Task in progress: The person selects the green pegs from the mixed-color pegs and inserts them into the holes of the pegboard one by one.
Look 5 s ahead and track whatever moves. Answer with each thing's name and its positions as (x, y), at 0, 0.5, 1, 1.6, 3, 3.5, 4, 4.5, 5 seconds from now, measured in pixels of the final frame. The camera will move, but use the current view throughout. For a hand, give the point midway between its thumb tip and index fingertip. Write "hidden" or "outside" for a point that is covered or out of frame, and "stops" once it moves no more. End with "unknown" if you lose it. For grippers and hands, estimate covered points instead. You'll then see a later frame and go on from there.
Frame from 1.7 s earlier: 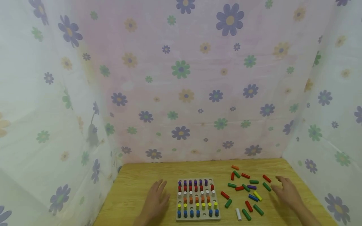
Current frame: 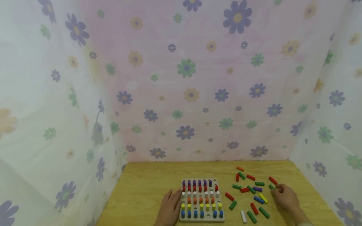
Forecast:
green peg: (273, 188) (273, 188) (272, 186) (256, 179) (223, 179) (215, 180) (205, 179) (195, 178) (189, 177)
right hand: (270, 189) (270, 190) (268, 188) (252, 180) (220, 178) (212, 179) (202, 178) (193, 177) (186, 175)

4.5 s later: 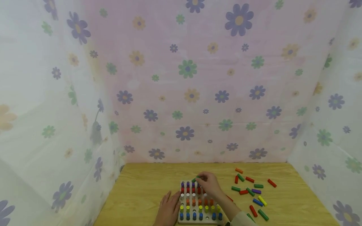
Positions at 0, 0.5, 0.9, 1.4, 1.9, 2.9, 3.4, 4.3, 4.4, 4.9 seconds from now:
green peg: (195, 180) (188, 178) (186, 178) (184, 179) stops
right hand: (192, 178) (185, 176) (182, 176) (181, 177) (181, 179) (180, 178) (179, 179) (183, 178) (184, 179) (190, 180)

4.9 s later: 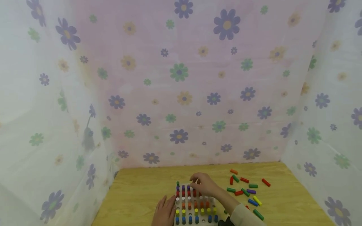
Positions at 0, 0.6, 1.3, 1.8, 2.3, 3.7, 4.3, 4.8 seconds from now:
right hand: (185, 183) (198, 184) (216, 185) (224, 181) (231, 177) (234, 182) stops

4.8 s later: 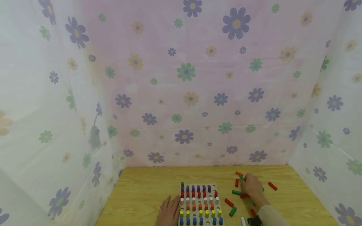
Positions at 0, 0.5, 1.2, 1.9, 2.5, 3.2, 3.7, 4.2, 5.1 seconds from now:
green peg: (242, 179) (242, 177) (237, 176) (229, 180) (222, 182) (208, 184) (201, 183) (195, 182) (189, 182)
right hand: (239, 183) (238, 179) (235, 179) (227, 181) (219, 182) (205, 183) (198, 183) (192, 182) (186, 182)

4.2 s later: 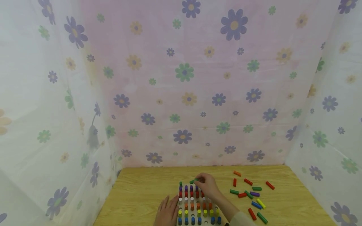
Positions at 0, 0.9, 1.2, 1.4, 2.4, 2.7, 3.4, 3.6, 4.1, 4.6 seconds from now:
green peg: (193, 181) (187, 182) stops
right hand: (190, 181) (185, 181) (185, 181) (185, 182) (183, 182) (183, 182) (182, 182) (182, 182) (184, 180) (194, 184)

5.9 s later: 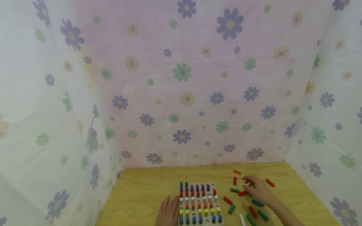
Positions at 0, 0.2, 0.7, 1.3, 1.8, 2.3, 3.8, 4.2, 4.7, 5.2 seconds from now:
green peg: (257, 186) (257, 186) (257, 186) (257, 186) (257, 186) (257, 186) (259, 185) (255, 183) (243, 181) (230, 184)
right hand: (238, 183) (246, 183) (256, 183) (255, 184) (254, 186) (255, 187) (257, 189) (252, 185) (240, 182) (227, 183)

